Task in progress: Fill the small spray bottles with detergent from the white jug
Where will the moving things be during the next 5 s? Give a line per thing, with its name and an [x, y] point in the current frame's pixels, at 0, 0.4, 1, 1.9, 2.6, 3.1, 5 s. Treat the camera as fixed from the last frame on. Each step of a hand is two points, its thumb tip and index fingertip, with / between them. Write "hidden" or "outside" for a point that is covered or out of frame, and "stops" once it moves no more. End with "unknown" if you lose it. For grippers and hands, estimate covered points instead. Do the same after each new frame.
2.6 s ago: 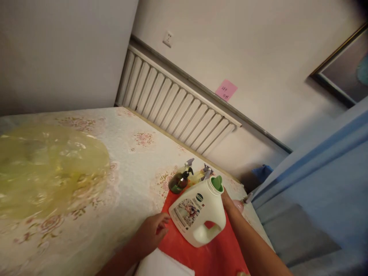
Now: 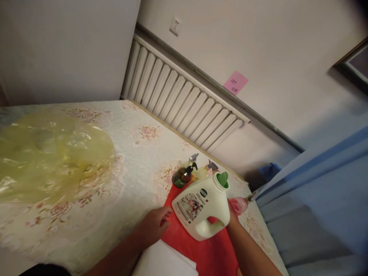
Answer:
clear yellow ribbed spray bottle: hidden hidden [245, 240] [185, 248] [183, 238] [181, 229] [179, 226]
grey and pale yellow spray head with tube: hidden [231, 181] [290, 243] [216, 246] [228, 247] [309, 267] [219, 255]
left hand: [166, 223]/[173, 217] [167, 223]/[173, 215] [177, 230]/[179, 220] [176, 275]/[187, 223] [174, 259]/[186, 221] [176, 246]/[182, 214] [175, 242]/[181, 215]

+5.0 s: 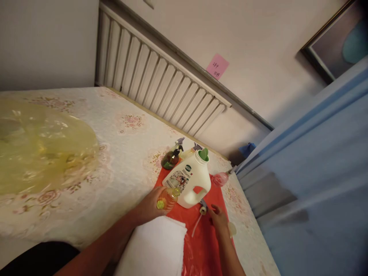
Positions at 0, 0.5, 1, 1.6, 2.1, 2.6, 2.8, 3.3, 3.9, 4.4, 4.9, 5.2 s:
white detergent jug with green spout: [189, 180] [188, 180] [185, 176] [208, 177] [226, 231] [222, 247] [219, 250] [218, 248] [220, 246] stops

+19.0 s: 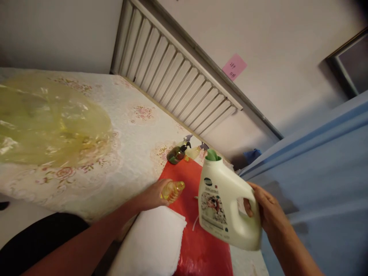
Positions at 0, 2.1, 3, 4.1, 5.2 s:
white detergent jug with green spout: [227, 205] [199, 169] stops
grey and pale yellow spray head with tube: [197, 199] hidden [207, 178] [185, 181] [188, 180]

